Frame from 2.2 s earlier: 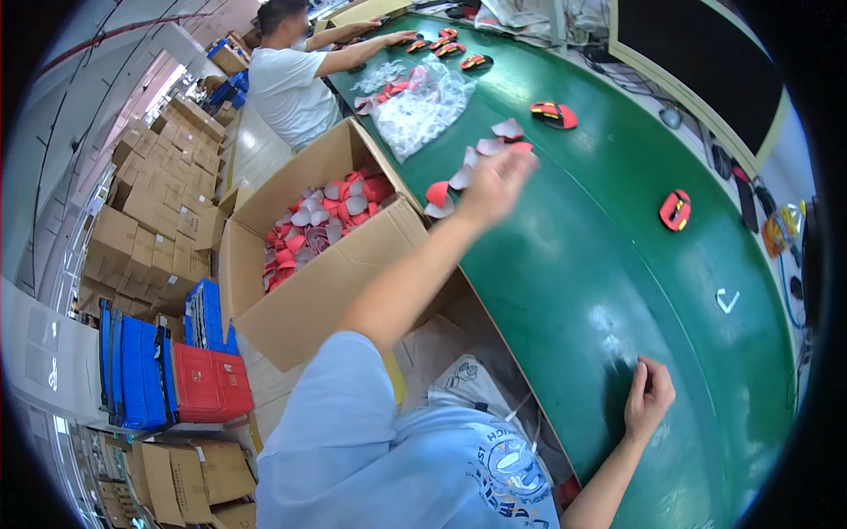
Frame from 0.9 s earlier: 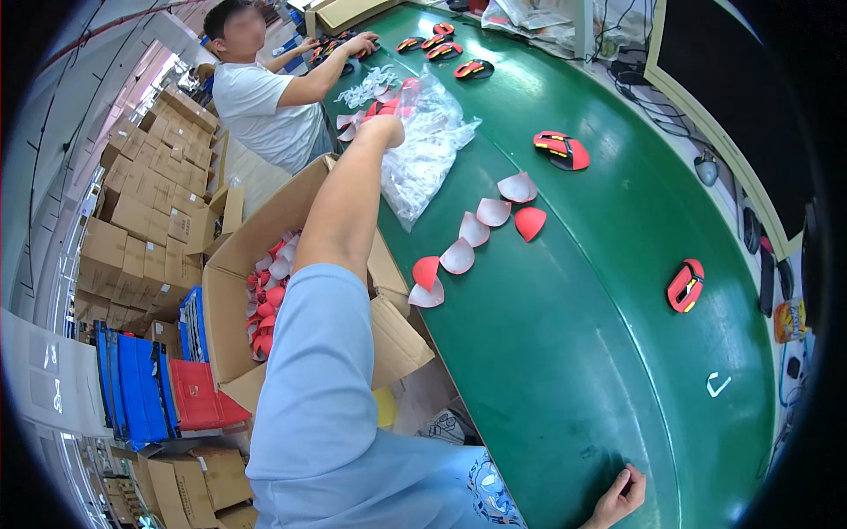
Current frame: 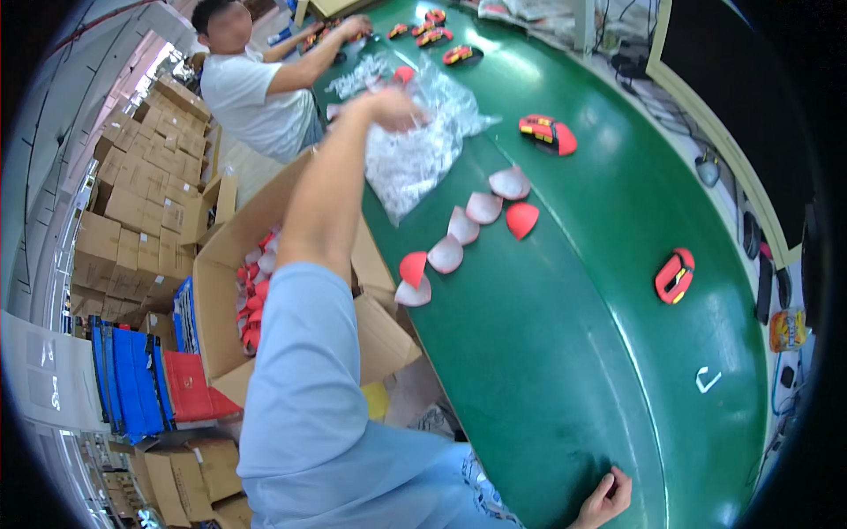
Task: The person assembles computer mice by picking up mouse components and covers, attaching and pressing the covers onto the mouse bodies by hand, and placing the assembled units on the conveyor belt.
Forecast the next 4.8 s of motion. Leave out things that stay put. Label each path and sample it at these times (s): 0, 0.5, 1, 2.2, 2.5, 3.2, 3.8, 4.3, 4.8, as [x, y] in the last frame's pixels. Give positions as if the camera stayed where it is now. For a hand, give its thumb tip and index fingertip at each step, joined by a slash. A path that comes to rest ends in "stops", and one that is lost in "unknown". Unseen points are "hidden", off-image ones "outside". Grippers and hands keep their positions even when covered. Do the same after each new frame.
red and black mouse body: hidden hidden [474, 231] [634, 458] outside stops
red and black mouse body: hidden hidden hidden [443, 230] [609, 437] [637, 515] stops
red and black mouse body: hidden hidden hidden hidden hidden [470, 178] [470, 178] [486, 289] [599, 424]
red and black mouse body: hidden hidden hidden hidden hidden [487, 130] [487, 130] [553, 244] [604, 493]
left hand: [401, 120]/[410, 111] [331, 39]/[349, 56] [356, 151]/[357, 182] [449, 244]/[481, 204] [602, 446]/[636, 407] [528, 389]/[528, 367] [495, 307]/[479, 273] [494, 290]/[486, 280] [603, 378]/[606, 366]
right hand: [610, 471]/[613, 467] [621, 471]/[623, 466] [573, 344]/[580, 328] [604, 462]/[655, 436] outside [666, 522]/[686, 512] [534, 233]/[551, 207] [575, 251]/[574, 240] [571, 472]/[586, 467]

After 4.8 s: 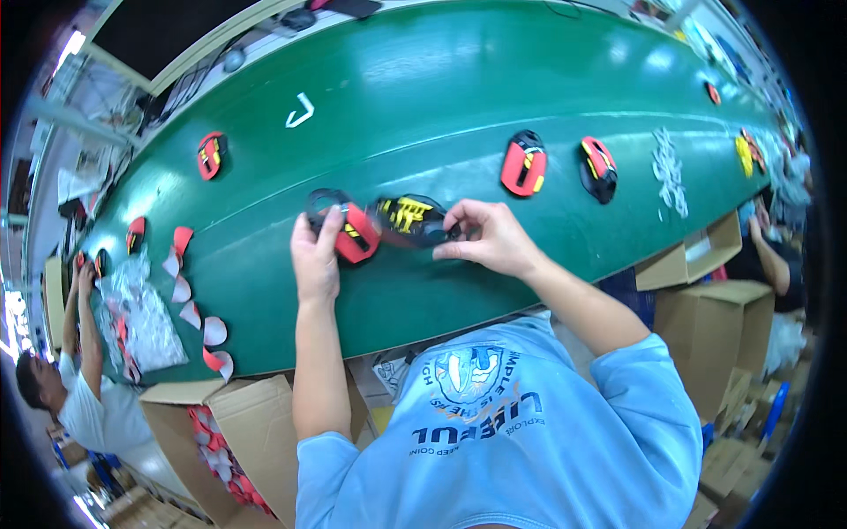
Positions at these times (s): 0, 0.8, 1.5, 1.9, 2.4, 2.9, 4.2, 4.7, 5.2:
red and black mouse body: [344, 225] [456, 196] [491, 190] [509, 187] stops
red and black mouse body: [413, 220] [557, 181] stops
red and black mouse with cover: hidden [209, 291] [217, 269] [332, 211] [418, 253] [386, 262] [382, 253] [311, 154] [252, 131]
small white plastic strip: hidden hidden hidden hidden hidden hidden [544, 200] [499, 219] [514, 236]
left hand: [330, 210]/[326, 205] [427, 208]/[398, 182] [272, 251]/[244, 244] [382, 212]/[363, 195] [376, 180]/[371, 179] [393, 290]/[403, 272] [406, 270]/[348, 231] [364, 155]/[309, 125] [170, 266]/[155, 284]
right hand: [437, 247]/[442, 227] [532, 243]/[526, 216] [451, 197]/[433, 176] [502, 203]/[487, 180] [480, 239]/[470, 220] [651, 188]/[652, 182] [551, 188]/[549, 176] [503, 209]/[499, 203] [516, 224]/[508, 214]

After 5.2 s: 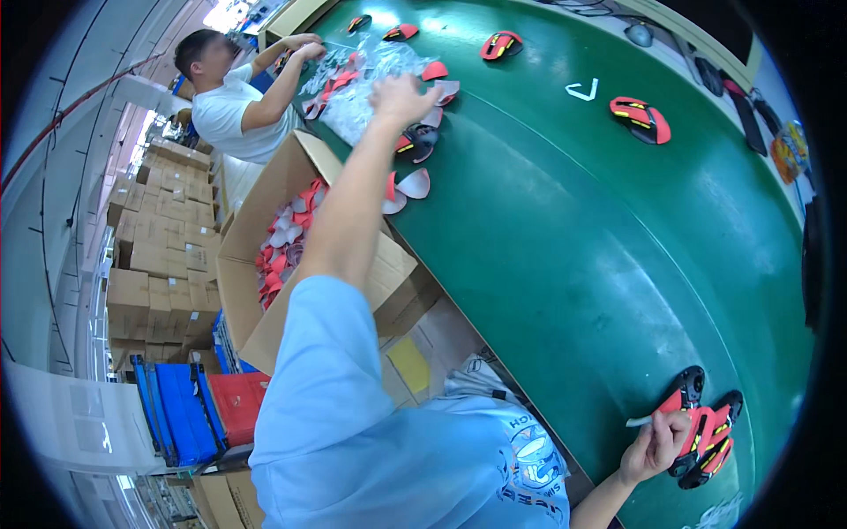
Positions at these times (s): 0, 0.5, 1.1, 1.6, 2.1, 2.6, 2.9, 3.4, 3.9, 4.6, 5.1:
red and black mouse body: [416, 142] [408, 140] [586, 350] [581, 352] [584, 347] [589, 349] [587, 344] [595, 325] [595, 325] [591, 333] [590, 340]
small white plastic strip: [638, 422] [635, 417] [607, 375] hidden hidden hidden hidden hidden hidden hidden hidden
curved red mouse cover: [414, 184] [414, 184] [414, 184] [414, 184] [414, 184] [414, 184] [414, 184] [422, 170] [628, 359] [609, 345] [608, 348]
left hand: [442, 91]/[413, 84] [408, 155]/[397, 119] [562, 356]/[610, 329] [563, 361]/[601, 355] [562, 359]/[595, 362] [566, 366]/[595, 362] [574, 365]/[601, 356] [424, 190]/[422, 168] [618, 368]/[624, 364] [584, 352]/[614, 310] [577, 357]/[613, 319]
right hand: [648, 417]/[657, 409] [642, 412]/[651, 403] [617, 374]/[622, 360] [612, 369]/[610, 350] [586, 380]/[608, 357] [588, 380]/[610, 359] [597, 371]/[614, 349] [619, 378]/[636, 356] [637, 365]/[651, 336] [596, 362]/[620, 325] [592, 370]/[619, 326]

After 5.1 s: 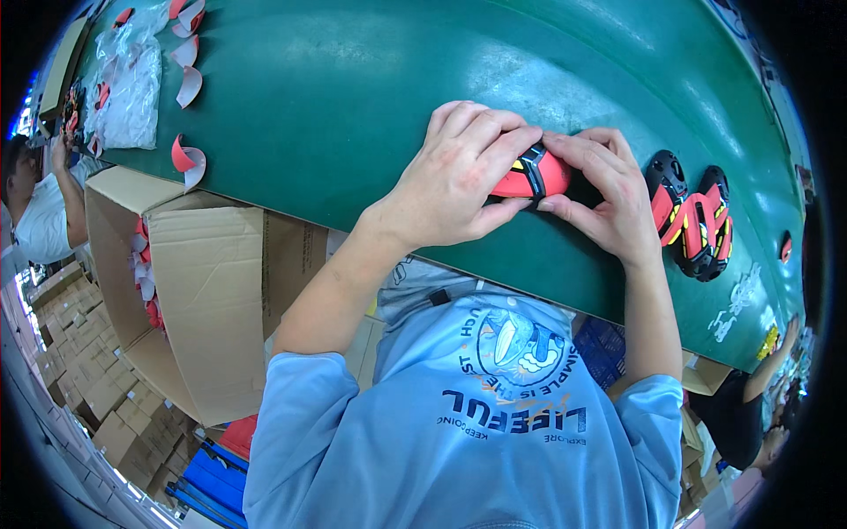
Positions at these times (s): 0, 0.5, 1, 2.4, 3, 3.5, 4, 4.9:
red and black mouse body: [666, 196] [666, 196] [666, 196] [666, 196] [666, 196] [666, 196] [566, 167] [575, 215]
red and black mouse body: [521, 173] [523, 165] hidden [519, 160] [522, 152] outside stops
curved red mouse cover: [555, 173] [558, 179] hidden [553, 160] [556, 159] outside stops
left hand: [515, 199]/[537, 133] [511, 195]/[553, 169] [479, 187]/[518, 158] [527, 193]/[527, 115] [533, 186]/[525, 106] [660, 145]/[681, 57] [561, 210]/[583, 119] [522, 229]/[571, 126]
right hand: [543, 206]/[548, 139] [538, 202]/[549, 137] [491, 153]/[520, 85] [556, 185]/[543, 152] outside [558, 321]/[563, 305] [675, 299]/[685, 292] [724, 329]/[727, 320]

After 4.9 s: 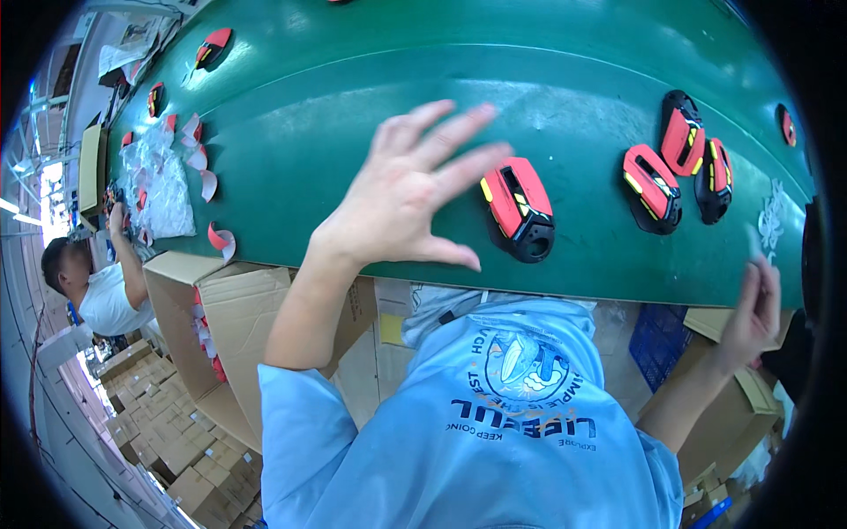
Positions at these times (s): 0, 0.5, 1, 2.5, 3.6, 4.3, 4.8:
red and black mouse body: [517, 208] [514, 205] [512, 206] [526, 173] [527, 173] [498, 186] [498, 186]
small white plastic strip: [754, 242] [525, 195] hidden hidden hidden hidden hidden
curved red mouse cover: [228, 245] [228, 245] [228, 245] hidden [208, 186] [297, 158] [574, 233]
left hand: [476, 236]/[479, 131] [520, 225]/[509, 168] [520, 228]/[533, 181] [268, 204]/[231, 217] [237, 180]/[231, 183] [354, 161]/[338, 143] [548, 255]/[567, 229]
right hand: [753, 267]/[755, 255] [536, 219]/[540, 206] [539, 275]/[530, 212] [550, 189]/[546, 152] [559, 186]/[555, 158] [536, 193]/[523, 126] [549, 283]/[577, 177]

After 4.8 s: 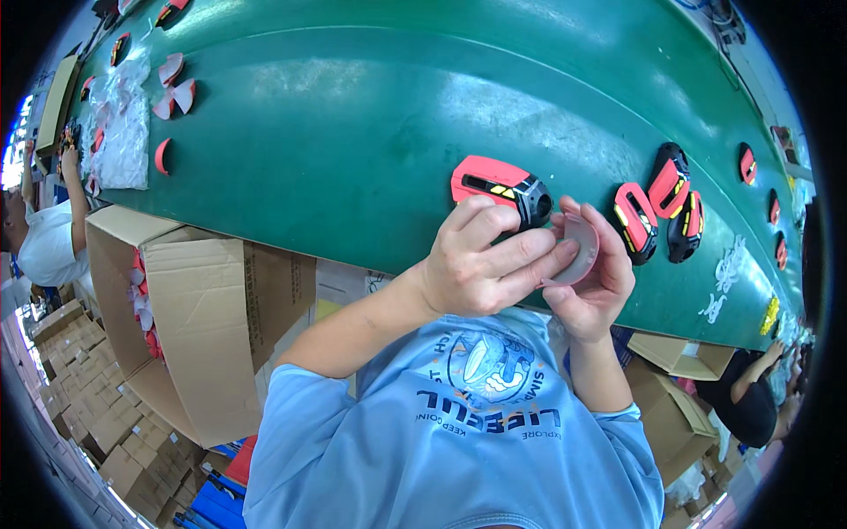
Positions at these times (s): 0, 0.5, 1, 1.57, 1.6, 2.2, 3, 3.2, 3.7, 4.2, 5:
red and black mouse body: [500, 190] [510, 199] [513, 203] [512, 204] [510, 201] [507, 193] [496, 180] [481, 190] [480, 187] [469, 184] [477, 198]
curved red mouse cover: [572, 251] [534, 200] [534, 200] [535, 200] [535, 198] hidden hidden hidden hidden [507, 181] [505, 177]
left hand: [533, 267]/[560, 246] [498, 227]/[516, 172] [498, 229]/[520, 177] [495, 229]/[517, 177] [493, 229]/[515, 176] [539, 257]/[570, 191] [533, 253]/[559, 177] [549, 222]/[566, 171] [548, 243]/[557, 209] [499, 222]/[485, 121] [486, 227]/[457, 151]
right hand: [536, 294]/[578, 200] [536, 230]/[543, 172] [531, 241]/[547, 185] [531, 242]/[546, 187] [530, 243]/[545, 186] [534, 230]/[554, 207] [582, 168]/[574, 146] [477, 186]/[465, 164] [487, 184]/[483, 160] [604, 194]/[588, 184] [510, 205]/[500, 196]

